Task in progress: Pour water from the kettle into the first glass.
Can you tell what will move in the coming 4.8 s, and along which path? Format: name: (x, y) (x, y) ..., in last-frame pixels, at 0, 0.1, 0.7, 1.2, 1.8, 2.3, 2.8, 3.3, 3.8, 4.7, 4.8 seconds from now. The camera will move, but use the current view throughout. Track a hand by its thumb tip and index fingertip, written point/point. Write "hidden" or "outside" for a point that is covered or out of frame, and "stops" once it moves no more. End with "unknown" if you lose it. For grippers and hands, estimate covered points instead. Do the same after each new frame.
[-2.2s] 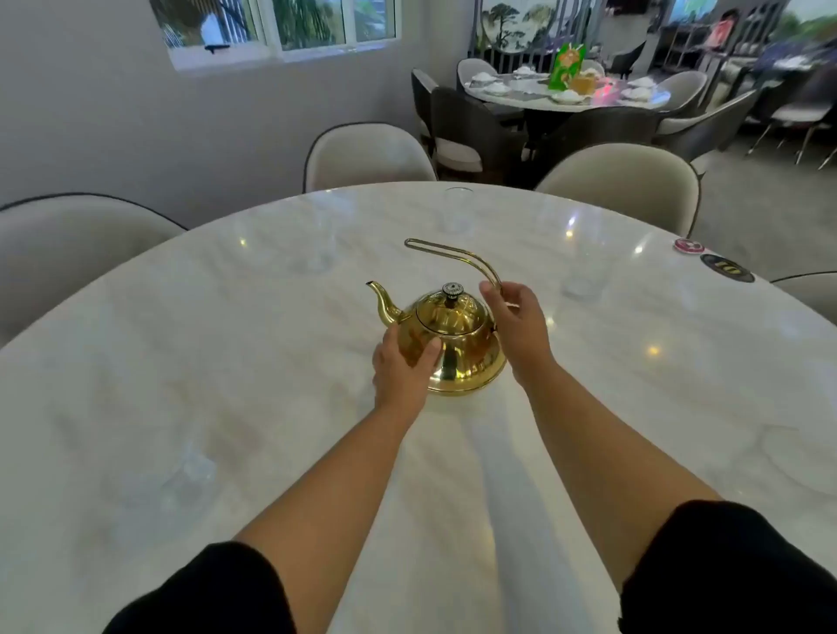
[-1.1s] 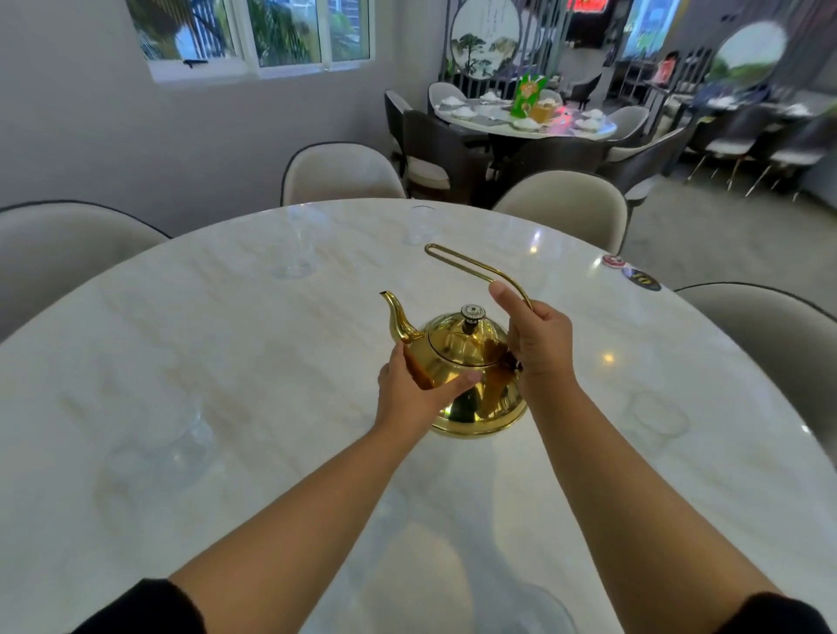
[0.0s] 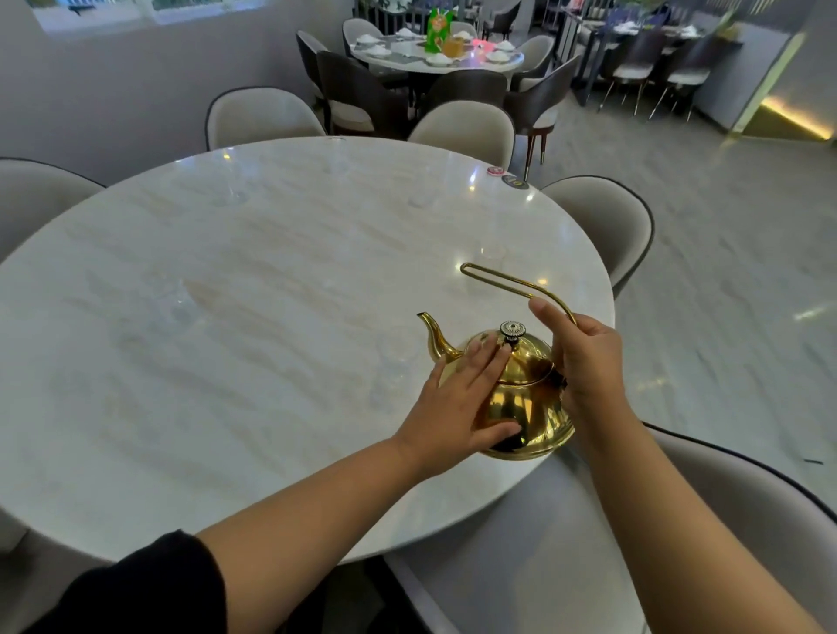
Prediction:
golden kettle: (513, 390) (507, 397) (487, 398) (483, 392) (483, 389) (482, 388) (482, 386) (484, 386) (486, 391) (426, 530) (393, 572)
left hand: (521, 420)/(510, 342) (513, 427)/(505, 351) (484, 423)/(483, 357) (478, 415)/(476, 353) (475, 411)/(472, 347) (475, 410)/(472, 346) (474, 407)/(471, 346) (476, 407)/(472, 345) (483, 411)/(480, 348) (446, 584)/(414, 463) (419, 627)/(378, 493)
right hand: (530, 302)/(561, 342) (519, 312)/(550, 349) (476, 318)/(513, 350) (458, 311)/(496, 339) (453, 305)/(486, 332) (448, 304)/(487, 332) (447, 303)/(483, 329) (447, 301)/(482, 327) (469, 310)/(503, 342) (422, 446)/(454, 463) (378, 484)/(425, 496)

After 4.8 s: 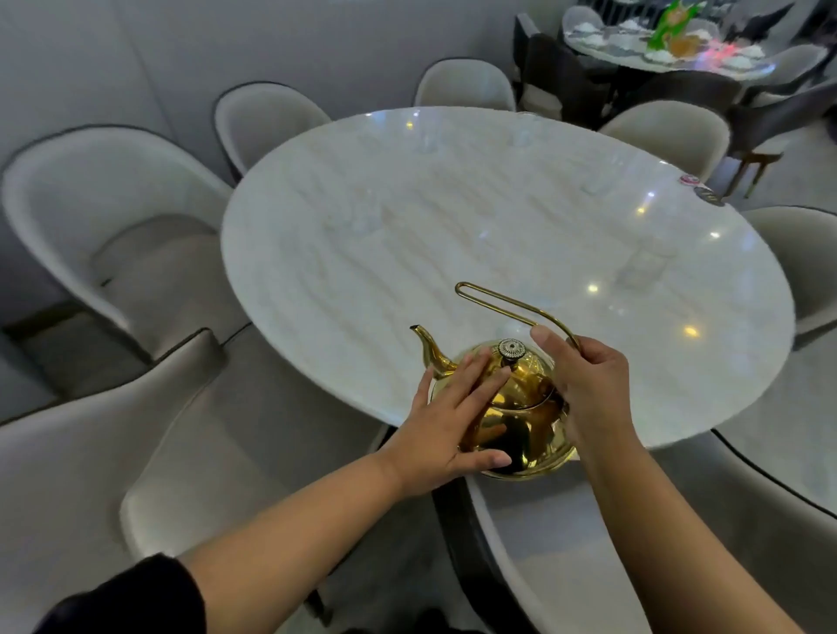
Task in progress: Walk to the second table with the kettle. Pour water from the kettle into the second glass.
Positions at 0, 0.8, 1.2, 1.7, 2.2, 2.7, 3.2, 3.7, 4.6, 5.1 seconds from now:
golden kettle: (510, 408) outside outside outside outside outside outside outside (154, 191) (251, 182)
left hand: (519, 448)/(511, 359) outside outside outside outside outside outside outside (141, 206)/(193, 186) (240, 191)/(285, 174)
right hand: (530, 330)/(551, 371) outside unknown

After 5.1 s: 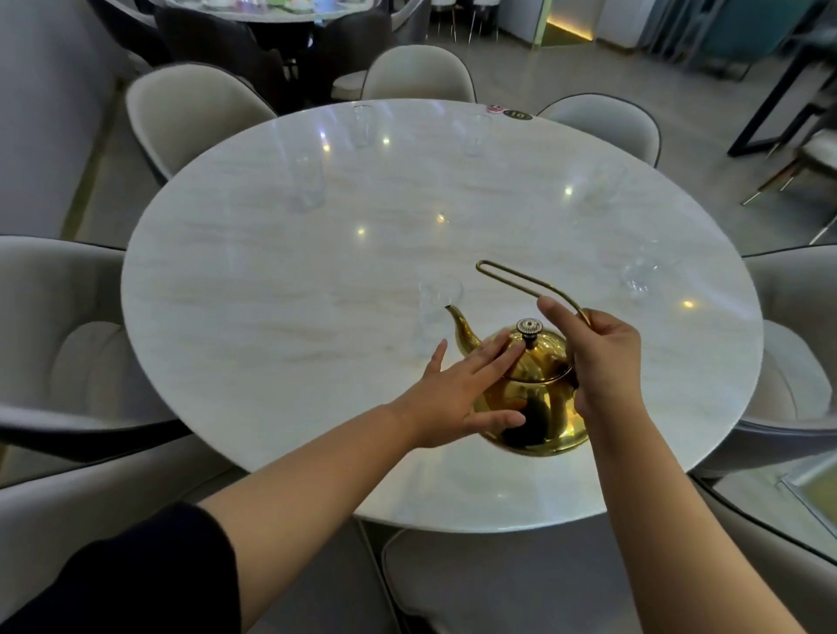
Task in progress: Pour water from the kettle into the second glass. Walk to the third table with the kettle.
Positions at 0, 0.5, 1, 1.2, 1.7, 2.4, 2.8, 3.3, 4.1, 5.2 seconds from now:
golden kettle: (531, 387) (524, 330) (528, 318) (530, 317) (531, 318) (531, 316) (533, 317) (532, 315) (530, 330) outside
left hand: (525, 414)/(525, 337) (523, 350)/(513, 292) (528, 333)/(509, 281) (531, 332)/(513, 280) (531, 332)/(514, 279) (530, 329)/(513, 278) (530, 331)/(514, 280) (527, 327)/(511, 277) (531, 337)/(521, 293) outside/(388, 620)
right hand: (539, 300)/(585, 339) (509, 247)/(557, 276) (496, 237)/(541, 259) (496, 235)/(538, 260) (496, 238)/(539, 261) (495, 236)/(536, 260) (491, 237)/(531, 260) (486, 235)/(528, 258) (531, 254)/(573, 285) (417, 631)/outside

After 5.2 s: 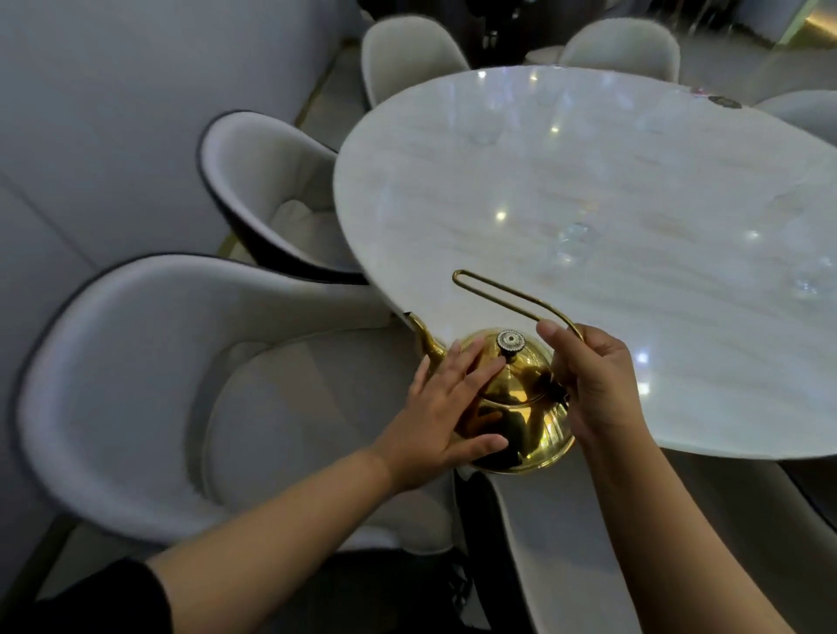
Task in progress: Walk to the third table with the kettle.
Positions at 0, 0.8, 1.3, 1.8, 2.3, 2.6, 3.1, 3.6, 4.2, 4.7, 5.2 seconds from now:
golden kettle: (509, 400) outside outside outside outside outside outside (43, 124) (122, 58) (208, 31) (276, 18)
left hand: (510, 429)/(505, 351) outside outside outside outside outside outside (38, 131)/(68, 115) (121, 59)/(145, 55) (207, 38)/(229, 34) (273, 22)/(297, 21)
right hand: (539, 324)/(573, 359) outside outside outside outside outside outside (47, 82)/(58, 95) (132, 28)/(132, 35) (214, 1)/(219, 13) outside/(287, 6)

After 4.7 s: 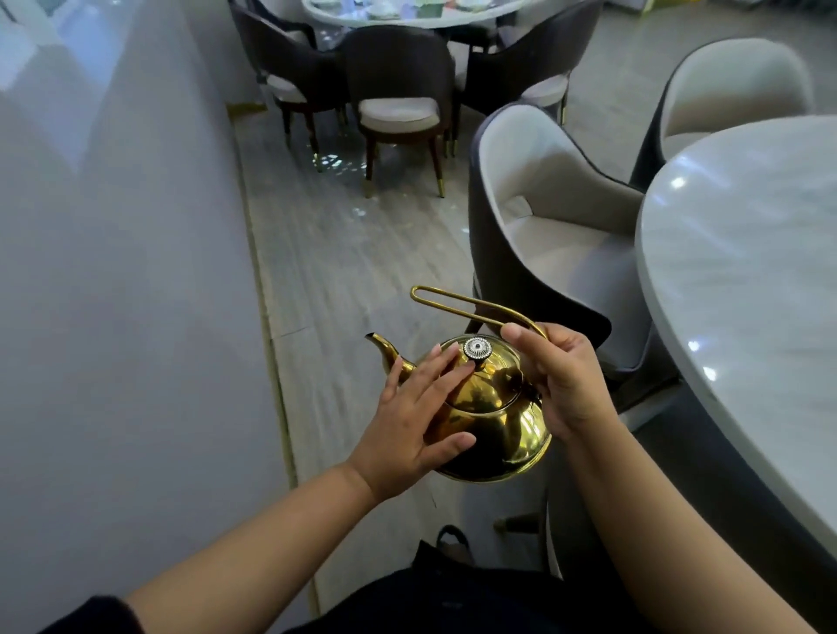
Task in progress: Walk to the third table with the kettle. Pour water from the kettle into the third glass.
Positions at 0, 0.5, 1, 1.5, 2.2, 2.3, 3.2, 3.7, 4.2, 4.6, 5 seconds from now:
golden kettle: (480, 408) (519, 255) (627, 222) (805, 245) outside outside outside outside outside outside outside
left hand: (478, 423)/(476, 357) (512, 265)/(534, 234) (611, 240)/(653, 218) (775, 262)/outside outside outside outside outside outside outside outside
right hand: (508, 336)/(530, 362) (564, 203)/(577, 235) (691, 173)/(690, 220) outside outside outside outside outside outside outside outside

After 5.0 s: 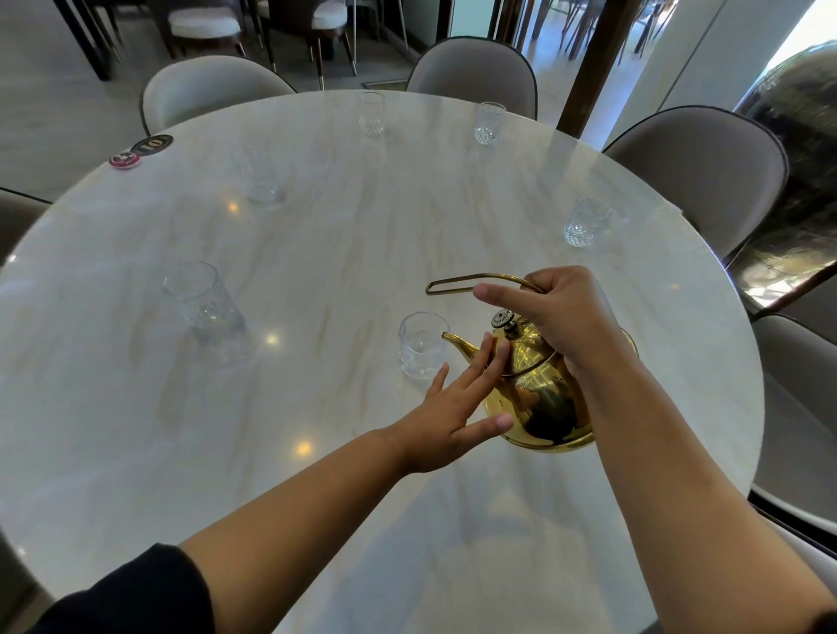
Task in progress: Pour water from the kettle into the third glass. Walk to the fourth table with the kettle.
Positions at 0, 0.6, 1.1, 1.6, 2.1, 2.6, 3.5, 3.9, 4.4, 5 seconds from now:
golden kettle: (536, 380) (538, 393) (545, 446) outside outside hidden hidden hidden hidden outside
left hand: (520, 413)/(508, 338) (527, 424)/(521, 348) (542, 480)/(539, 397) outside/(548, 593) outside unknown
right hand: (474, 284)/(527, 313) (508, 296)/(548, 328) (572, 364)/(606, 394) (595, 587)/outside outside unknown

